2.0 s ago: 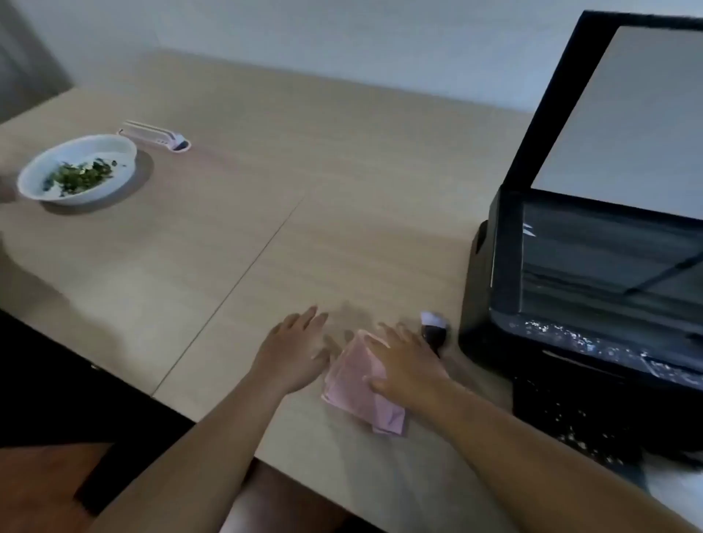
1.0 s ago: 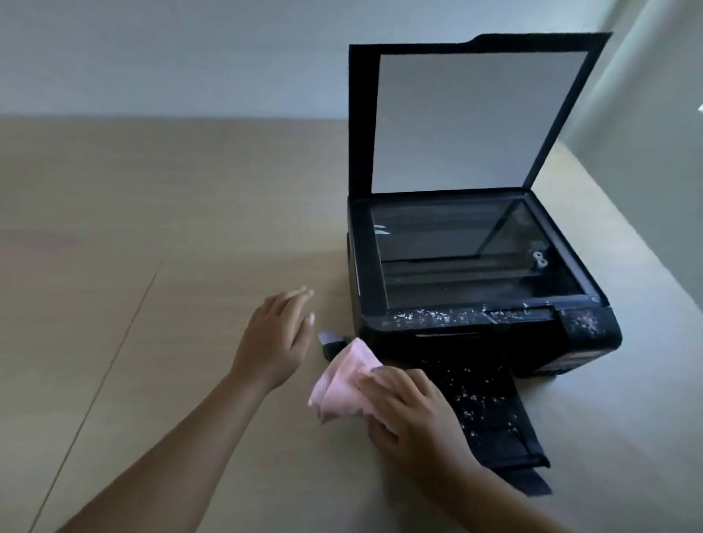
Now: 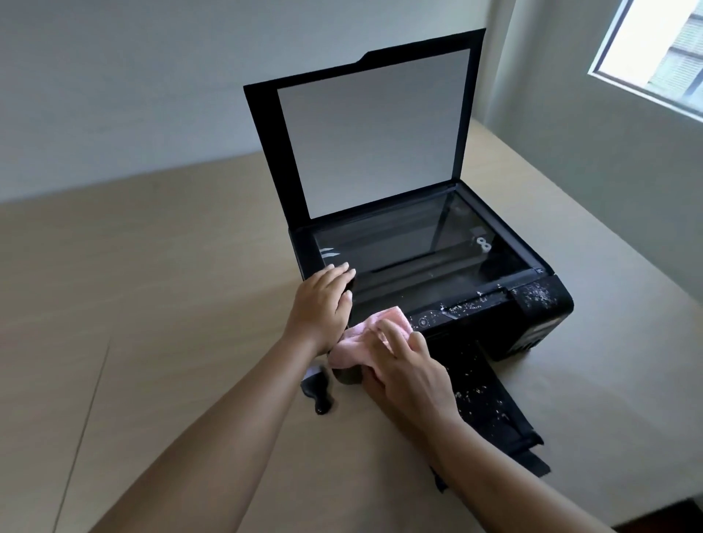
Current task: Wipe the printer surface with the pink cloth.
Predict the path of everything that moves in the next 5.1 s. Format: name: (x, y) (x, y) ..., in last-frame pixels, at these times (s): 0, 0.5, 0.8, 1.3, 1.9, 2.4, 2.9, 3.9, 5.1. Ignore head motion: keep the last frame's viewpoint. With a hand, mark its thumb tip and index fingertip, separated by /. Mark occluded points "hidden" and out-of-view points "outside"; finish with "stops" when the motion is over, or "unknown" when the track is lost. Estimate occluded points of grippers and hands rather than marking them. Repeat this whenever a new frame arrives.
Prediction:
pink cloth: (366, 340) (372, 340) (376, 340) (389, 338) (376, 340) (395, 334) (382, 339) (414, 331) (412, 330)
right hand: (365, 367)/(369, 337) (380, 366)/(375, 332) (382, 370)/(374, 330) (397, 367)/(387, 328) (385, 360)/(383, 336) (399, 356)/(400, 329) (385, 357)/(385, 330) (409, 363)/(406, 316) (417, 359)/(410, 316)

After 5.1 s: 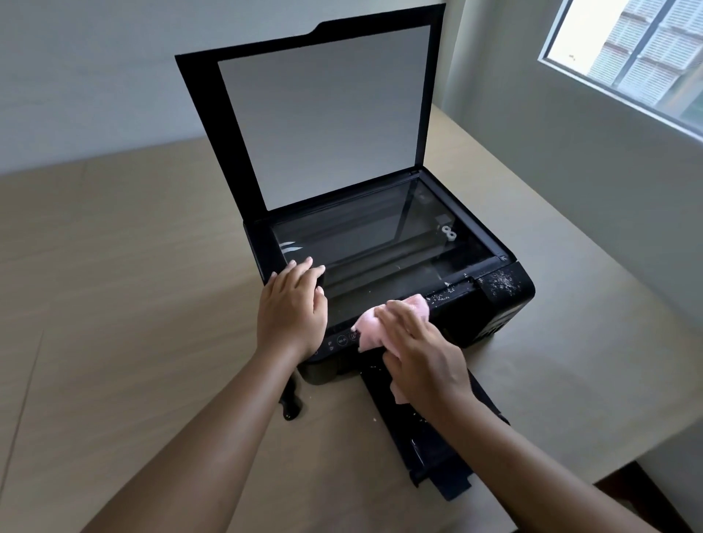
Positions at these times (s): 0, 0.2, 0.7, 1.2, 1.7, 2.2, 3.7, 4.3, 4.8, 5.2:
pink cloth: (382, 326) (397, 321) (400, 321) (364, 336) (366, 337) (395, 316) (423, 302) (445, 299) (422, 314) (424, 313)
left hand: (316, 287)/(320, 267) (315, 287)/(320, 267) (314, 288)/(319, 267) (314, 286)/(320, 266) (316, 287)/(321, 265) (316, 287)/(323, 266) (385, 330)/(347, 274) stops
right hand: (388, 356)/(379, 312) (397, 353)/(396, 311) (400, 340)/(382, 315) (359, 369)/(355, 320) (368, 372)/(354, 319) (388, 347)/(385, 311) (423, 317)/(426, 290) (448, 298)/(457, 282) (429, 324)/(425, 299) (432, 328)/(421, 303)

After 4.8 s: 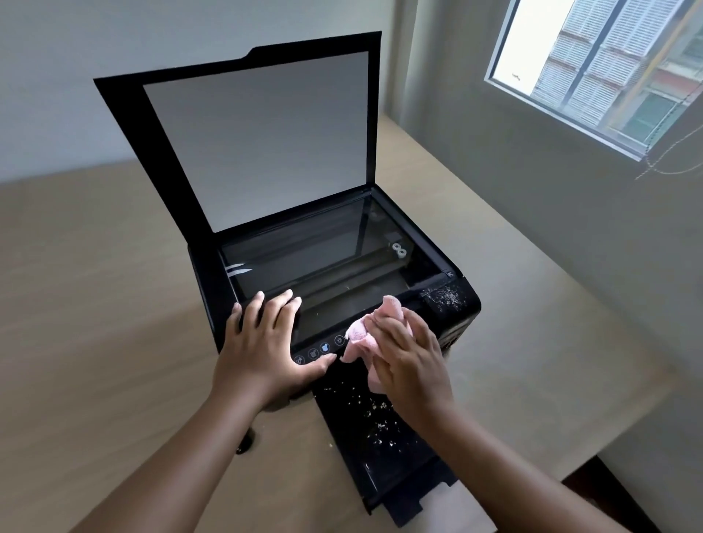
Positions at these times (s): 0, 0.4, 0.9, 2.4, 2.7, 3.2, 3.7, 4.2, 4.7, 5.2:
pink cloth: (370, 335) (372, 334) (360, 333) (412, 332) (415, 322) (404, 324) (427, 307) (445, 288) (418, 301) (447, 302)
left hand: (333, 355)/(295, 298) (334, 355)/(296, 299) (334, 354)/(296, 298) (334, 353)/(295, 297) (334, 356)/(295, 298) (332, 355)/(295, 300) (332, 356)/(295, 302) (357, 355)/(319, 290) (354, 355)/(317, 299) (354, 353)/(316, 296)
right hand: (376, 346)/(373, 319) (379, 350)/(369, 324) (362, 349)/(358, 323) (429, 326)/(415, 296) (426, 322)/(421, 287) (421, 337)/(410, 304) (419, 316)/(427, 294) (441, 291)/(444, 281) (416, 303)/(417, 289) (447, 303)/(446, 284)

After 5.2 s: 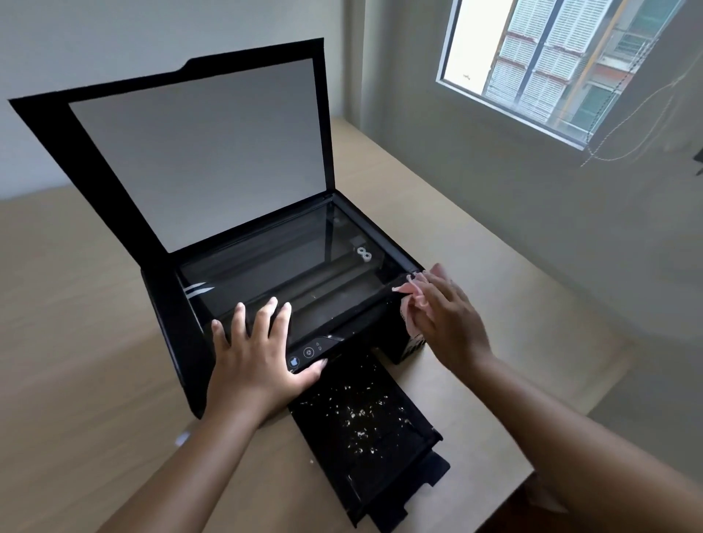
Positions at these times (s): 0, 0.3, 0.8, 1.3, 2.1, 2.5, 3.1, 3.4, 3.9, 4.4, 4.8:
pink cloth: (414, 301) (397, 317) (365, 317) (340, 321) (396, 320) (394, 322) (395, 314) (403, 312) (409, 312) (388, 306) (395, 312)
left hand: (325, 363)/(283, 308) (326, 363)/(283, 307) (325, 362)/(284, 305) (325, 363)/(285, 302) (303, 372)/(271, 303) stops
right hand: (414, 302)/(413, 284) (395, 322)/(392, 303) (359, 339)/(363, 310) (337, 345)/(329, 318) (403, 307)/(395, 287) (394, 319)/(391, 296) (395, 309)/(394, 286) (406, 301)/(404, 282) (415, 296)/(410, 277) (389, 306)/(387, 283) (405, 353)/(389, 297)

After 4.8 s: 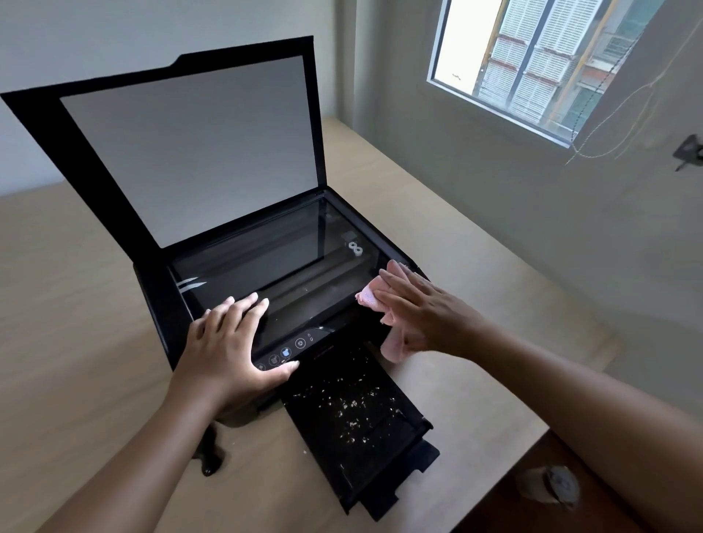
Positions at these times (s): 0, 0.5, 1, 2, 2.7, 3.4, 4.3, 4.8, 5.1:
pink cloth: (386, 304) (394, 273) (387, 289) (375, 282) (354, 315) (311, 318) (318, 329) (362, 308) (299, 330)
left hand: (296, 363)/(264, 296) (296, 363)/(264, 299) (296, 363)/(264, 301) (296, 364)/(264, 299) (298, 363)/(265, 297) (296, 364)/(263, 296) (213, 332)/(220, 303) (218, 332)/(222, 302) (213, 330)/(221, 302)
right hand: (395, 344)/(380, 290) (398, 289)/(384, 267) (387, 308)/(381, 288) (377, 301)/(371, 285) (352, 339)/(343, 314) (319, 340)/(299, 318) (319, 358)/(305, 325) (363, 329)/(356, 297) (296, 357)/(284, 327)

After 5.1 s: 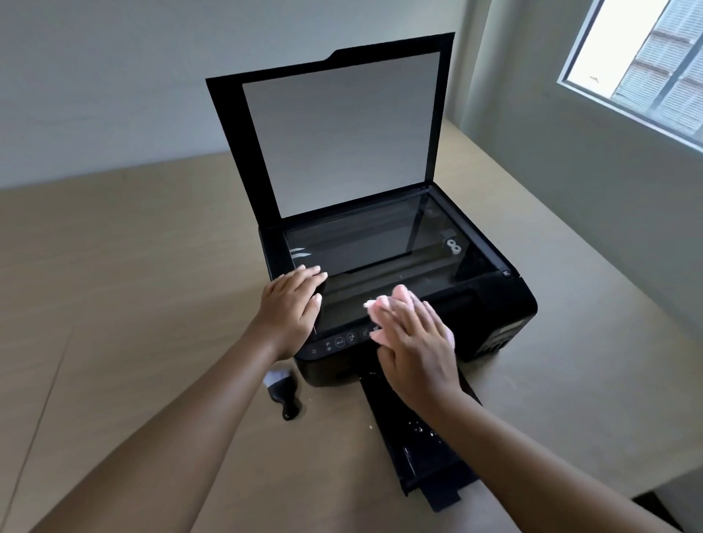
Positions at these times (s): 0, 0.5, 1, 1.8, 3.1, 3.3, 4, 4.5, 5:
pink cloth: (391, 311) (372, 322) (418, 309) (495, 299) (535, 267) (491, 291) (476, 290) (488, 282) (423, 316)
left hand: (317, 294)/(325, 272) (310, 291)/(324, 275) (315, 295)/(325, 273) (342, 304)/(323, 271) stops
right hand: (385, 335)/(377, 306) (367, 346)/(358, 317) (416, 335)/(409, 301) (491, 297)/(495, 274) (530, 286)/(531, 251) (481, 306)/(484, 279) (470, 299)/(473, 281) (482, 297)/(480, 271) (408, 335)/(411, 301)

